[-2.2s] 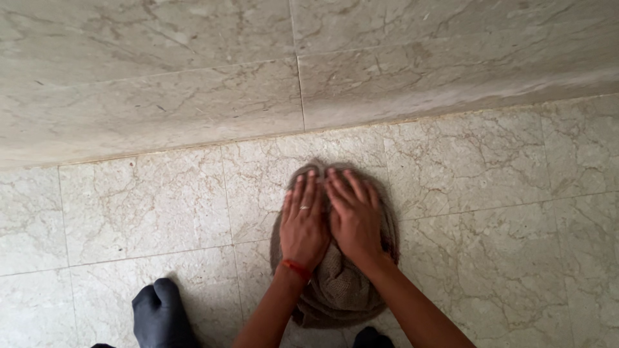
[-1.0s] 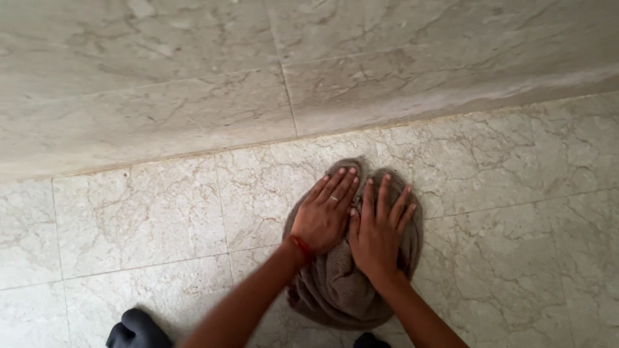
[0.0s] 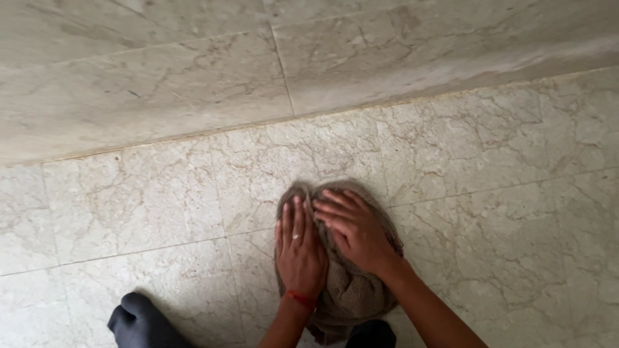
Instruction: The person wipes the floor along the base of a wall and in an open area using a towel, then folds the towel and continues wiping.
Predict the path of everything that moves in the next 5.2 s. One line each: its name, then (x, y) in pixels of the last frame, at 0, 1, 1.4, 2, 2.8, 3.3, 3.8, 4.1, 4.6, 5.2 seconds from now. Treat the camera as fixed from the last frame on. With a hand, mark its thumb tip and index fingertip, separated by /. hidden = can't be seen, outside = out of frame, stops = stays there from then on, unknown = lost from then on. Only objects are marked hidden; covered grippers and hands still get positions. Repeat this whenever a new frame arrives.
brown towel: (337, 263) (359, 223) (389, 194) (353, 231) (394, 245) (403, 207) (420, 244) (392, 228) (448, 217) (405, 217)
left hand: (313, 229)/(304, 202) (342, 184)/(335, 155) (392, 143)/(406, 111) (347, 193)/(350, 162) (392, 209)/(420, 192) (414, 164)/(431, 141) (417, 203)/(435, 173) (396, 181)/(399, 151) (477, 179)/(493, 152) (415, 181)/(404, 146)
right hand: (328, 219)/(315, 211) (361, 188)/(347, 165) (428, 134)/(433, 115) (367, 177)/(367, 158) (442, 207)/(440, 185) (450, 144)/(449, 122) (480, 196)/(484, 175) (417, 173)/(418, 153) (513, 167)/(519, 145) (410, 145)/(415, 124)

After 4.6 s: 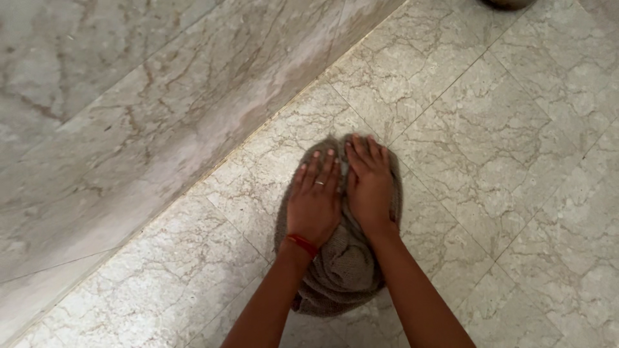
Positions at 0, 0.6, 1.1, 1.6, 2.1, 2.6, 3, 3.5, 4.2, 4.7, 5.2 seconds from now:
brown towel: (340, 230) (308, 258) (326, 224) (309, 271) (307, 214) (312, 265) (288, 256) (341, 209) (290, 281) (330, 216) (320, 267)
left hand: (339, 187)/(335, 158) (293, 225)/(268, 199) (331, 188)/(308, 156) (283, 244)/(269, 219) (289, 171)/(277, 146) (284, 222)/(270, 195) (267, 213)/(255, 188) (334, 166)/(336, 140) (260, 240)/(245, 213) (329, 171)/(325, 141) (313, 222)/(309, 195)
right hand: (354, 163)/(347, 144) (271, 197)/(264, 177) (331, 144)/(325, 129) (270, 213)/(262, 198) (295, 132)/(285, 124) (305, 190)/(297, 183) (265, 184)/(258, 176) (352, 139)/(346, 124) (263, 228)/(259, 203) (331, 144)/(334, 119) (313, 209)/(323, 175)

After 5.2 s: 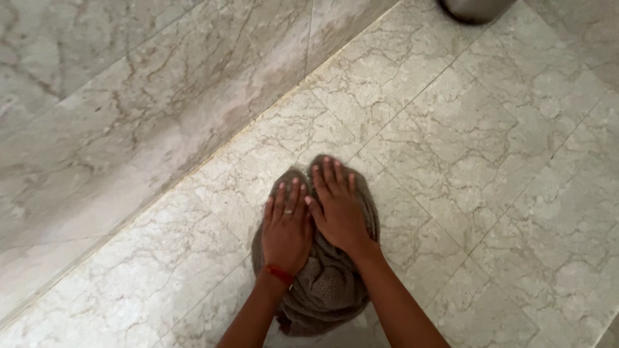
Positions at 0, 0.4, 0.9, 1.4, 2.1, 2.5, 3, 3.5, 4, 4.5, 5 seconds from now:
brown towel: (316, 251) (317, 227) (361, 198) (381, 215) (376, 191) (401, 225) (347, 247) (416, 228) (393, 262) (348, 255) (383, 271)
left hand: (309, 209)/(304, 184) (309, 207)/(295, 184) (365, 170)/(359, 145) (386, 193)/(383, 170) (377, 164)/(373, 142) (409, 209)/(419, 182) (340, 227)/(335, 201) (441, 208)/(439, 195) (394, 239)/(397, 209) (327, 249)/(331, 217) (377, 259)/(383, 218)
right hand: (308, 196)/(317, 164) (315, 204)/(318, 174) (373, 165)/(382, 138) (394, 190)/(406, 167) (392, 159)/(394, 138) (423, 206)/(434, 183) (351, 217)/(353, 188) (443, 207)/(458, 187) (409, 223)/(448, 211) (351, 209)/(362, 193) (406, 215)/(426, 198)

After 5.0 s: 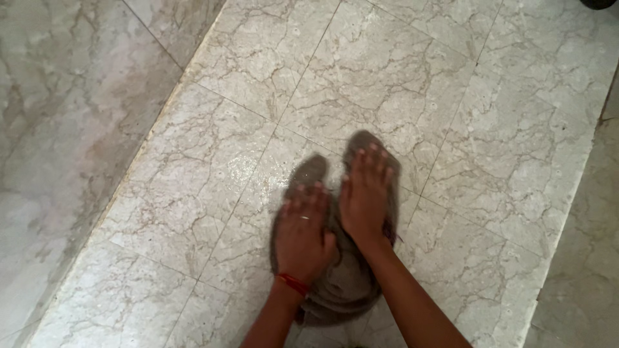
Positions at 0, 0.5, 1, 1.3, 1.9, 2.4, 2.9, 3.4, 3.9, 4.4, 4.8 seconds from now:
brown towel: (337, 240) (291, 254) (343, 239) (303, 219) (322, 248) (281, 212) (282, 244) (264, 176) (237, 241) (347, 240) (403, 222)
left hand: (327, 229)/(322, 186) (272, 258)/(250, 219) (335, 219)/(333, 178) (282, 199)/(266, 166) (306, 242)/(312, 203) (258, 208)/(248, 172) (265, 232)/(252, 192) (242, 155)/(217, 114) (203, 234)/(161, 211) (329, 220)/(306, 185) (394, 196)/(390, 151)
right hand: (347, 174)/(363, 149) (269, 216)/(265, 186) (354, 187)/(365, 160) (299, 168)/(300, 138) (326, 195)/(325, 168) (254, 167)/(261, 134) (277, 197)/(270, 176) (253, 123)/(252, 88) (207, 221)/(188, 184) (337, 200)/(322, 167) (411, 185)/(428, 150)

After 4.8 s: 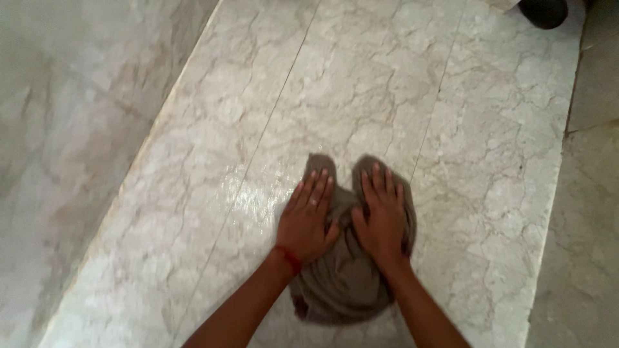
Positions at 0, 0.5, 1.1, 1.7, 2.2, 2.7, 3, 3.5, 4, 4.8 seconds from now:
brown towel: (348, 244) (312, 270) (319, 234) (333, 211) (302, 270) (352, 247) (336, 307) (368, 245) (405, 311) (448, 312)
left hand: (337, 218)/(328, 176) (292, 252)/(303, 209) (301, 209)/(293, 170) (347, 160)/(347, 134) (304, 230)/(301, 197) (369, 206)/(367, 179) (345, 270)/(344, 238) (394, 202)/(382, 175) (411, 267)/(405, 230) (459, 279)/(460, 244)
right hand: (353, 206)/(364, 171) (316, 241)/(324, 205) (312, 209)/(309, 171) (348, 164)/(357, 136) (307, 228)/(323, 199) (374, 205)/(391, 181) (348, 265)/(366, 238) (394, 197)/(403, 175) (428, 271)/(445, 243) (481, 281)/(505, 255)

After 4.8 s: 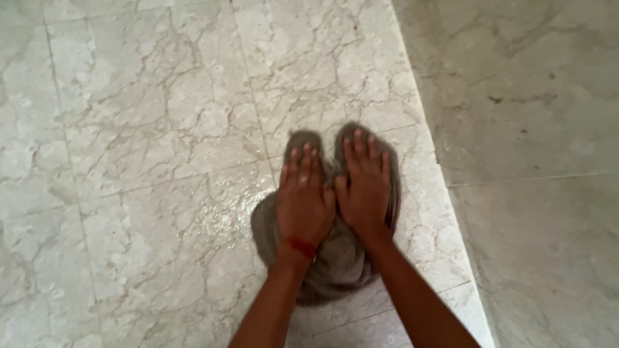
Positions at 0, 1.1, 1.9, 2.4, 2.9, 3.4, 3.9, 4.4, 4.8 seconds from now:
brown towel: (329, 220) (349, 191) (356, 271) (312, 256) (317, 297) (345, 236) (302, 246) (297, 249) (297, 308)
left hand: (325, 185)/(311, 153) (355, 152)/(357, 123) (358, 232)/(359, 194) (281, 216)/(263, 185) (301, 273)/(295, 239) (324, 209)/(313, 177) (278, 219)/(261, 186) (276, 222)/(265, 191) (274, 282)/(268, 252)
right hand: (342, 175)/(349, 139) (363, 146)/(396, 114) (375, 243)/(416, 215) (310, 196)/(340, 160) (305, 234)/(302, 216) (363, 142)/(357, 126) (276, 175)/(268, 166) (284, 186)/(271, 179) (284, 248)/(270, 240)

